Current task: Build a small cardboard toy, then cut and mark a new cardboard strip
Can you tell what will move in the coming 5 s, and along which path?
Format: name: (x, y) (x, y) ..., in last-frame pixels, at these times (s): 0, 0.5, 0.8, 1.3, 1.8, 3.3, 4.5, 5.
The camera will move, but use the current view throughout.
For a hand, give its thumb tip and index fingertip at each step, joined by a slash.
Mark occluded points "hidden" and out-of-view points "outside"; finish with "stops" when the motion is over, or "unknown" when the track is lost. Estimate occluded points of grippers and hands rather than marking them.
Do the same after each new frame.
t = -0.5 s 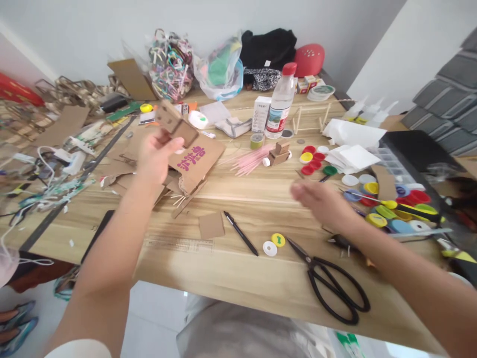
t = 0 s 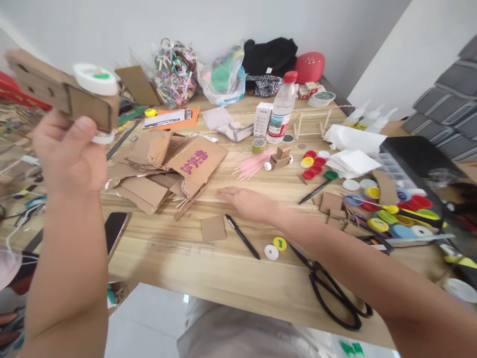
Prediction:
cardboard robot toy with white wheels: (71, 94) (225, 171) (273, 176) (274, 175) (286, 162) (281, 156) (283, 155) (286, 153)
small cardboard toy with white wheels: (280, 159) (280, 159) (280, 159) (281, 156) (291, 145) (286, 141) hidden (288, 142)
left hand: (110, 121)/(100, 115) (229, 182)/(223, 169) (269, 186)/(269, 173) (271, 184)/(270, 172) (280, 172)/(282, 161) (275, 164)/(277, 154) (277, 164)/(277, 153) (247, 166)/(249, 154)
right hand: (233, 201)/(216, 199) (327, 206)/(337, 218) (316, 177)/(318, 177) (273, 161)/(272, 154) (284, 153)/(284, 146) (291, 151)/(292, 145) (290, 149)/(281, 148) (298, 148)/(289, 146)

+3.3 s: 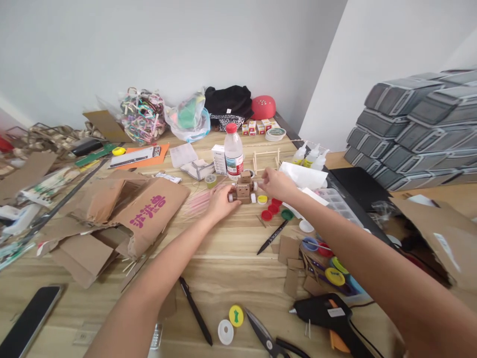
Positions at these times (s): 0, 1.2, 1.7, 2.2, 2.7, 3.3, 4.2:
black pen with clip: (195, 310) (195, 310) (195, 310) (195, 310) (192, 309) outside outside
small cardboard square: (163, 300) (163, 300) (163, 300) (163, 300) (159, 298) (157, 280) (128, 285)
left hand: (237, 203)/(237, 192) (239, 203)/(238, 191) (210, 206)/(211, 193) (205, 204)/(206, 191) (161, 264)/(165, 260) (162, 285)/(164, 258) outside
right hand: (250, 188)/(252, 181) (246, 190)/(239, 188) (251, 190)/(244, 187) (245, 213)/(236, 214) (193, 300)/(199, 302) outside outside/(237, 344)

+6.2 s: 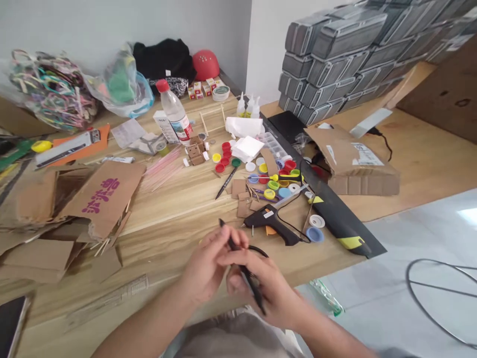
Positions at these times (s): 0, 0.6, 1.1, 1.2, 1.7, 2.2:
black pen with clip: (243, 266) (152, 287) (164, 264) (191, 232) (234, 192) (261, 167)
black hot glue gun: (268, 219) (267, 219) (326, 203) (380, 201) (417, 215) (446, 217)
left hand: (229, 222)/(230, 243) (146, 251)/(142, 270) (166, 241)/(167, 256) (206, 232)/(203, 235) (263, 212)/(269, 192) (260, 175)/(264, 167)
right hand: (233, 275)/(218, 271) (270, 229)/(271, 219) (321, 219)/(337, 224) (352, 219)/(391, 227) (388, 235)/(412, 243) (409, 235)/(437, 250)

